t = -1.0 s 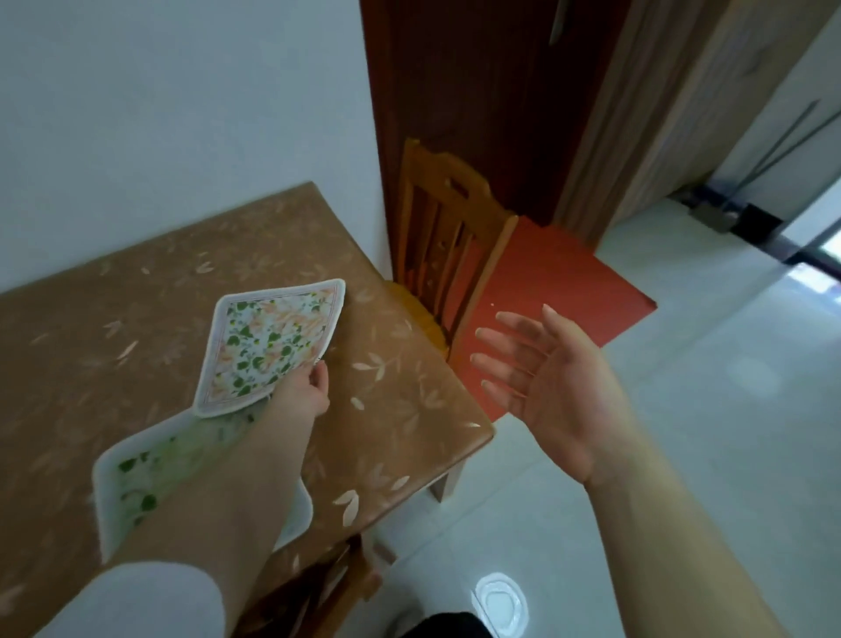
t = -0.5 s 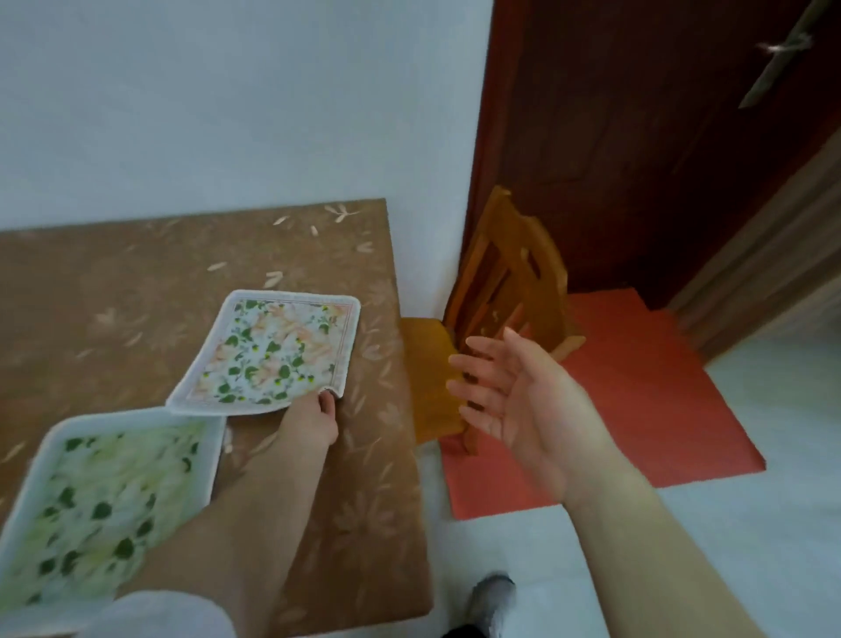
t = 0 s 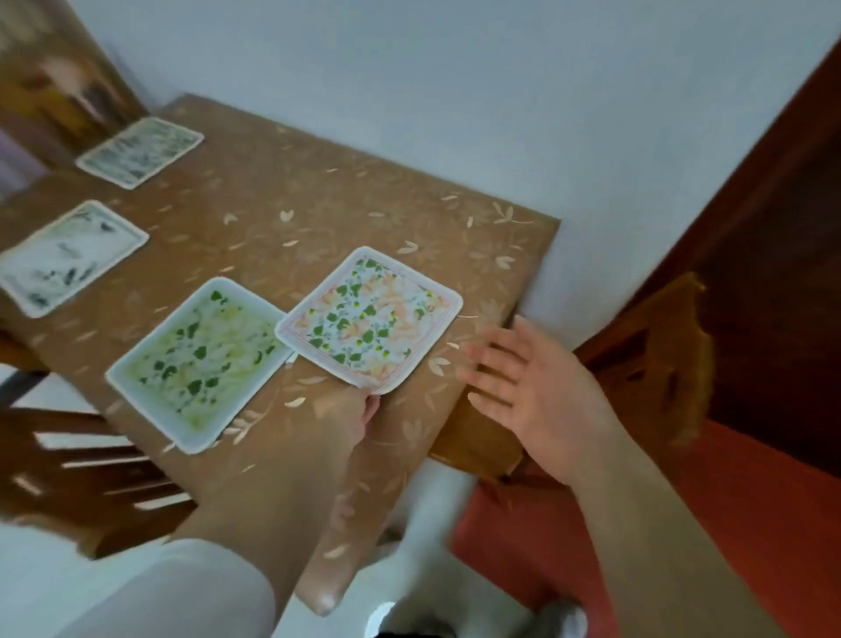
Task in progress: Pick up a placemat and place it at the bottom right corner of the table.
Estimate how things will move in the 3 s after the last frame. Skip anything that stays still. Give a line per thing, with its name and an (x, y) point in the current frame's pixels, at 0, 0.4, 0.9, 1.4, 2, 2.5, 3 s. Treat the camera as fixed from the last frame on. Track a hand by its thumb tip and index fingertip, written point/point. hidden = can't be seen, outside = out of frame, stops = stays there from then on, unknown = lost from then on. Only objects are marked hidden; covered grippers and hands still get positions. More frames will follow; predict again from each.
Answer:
pink floral placemat with green leaves: (369, 320) (392, 317) (397, 290) (409, 280) (413, 280) (422, 281) (427, 275)
left hand: (358, 407)/(358, 417) (407, 387)/(403, 385) (413, 361)/(407, 357) (365, 335)/(382, 343) (356, 324)/(381, 329) (363, 318)/(386, 323) (385, 312)/(407, 308)
right hand: (515, 323)/(481, 331) (544, 277)/(511, 296) (488, 228)/(467, 249) (473, 216)/(465, 236) (460, 240)/(462, 251) (468, 232)/(462, 254) (470, 231)/(466, 250)

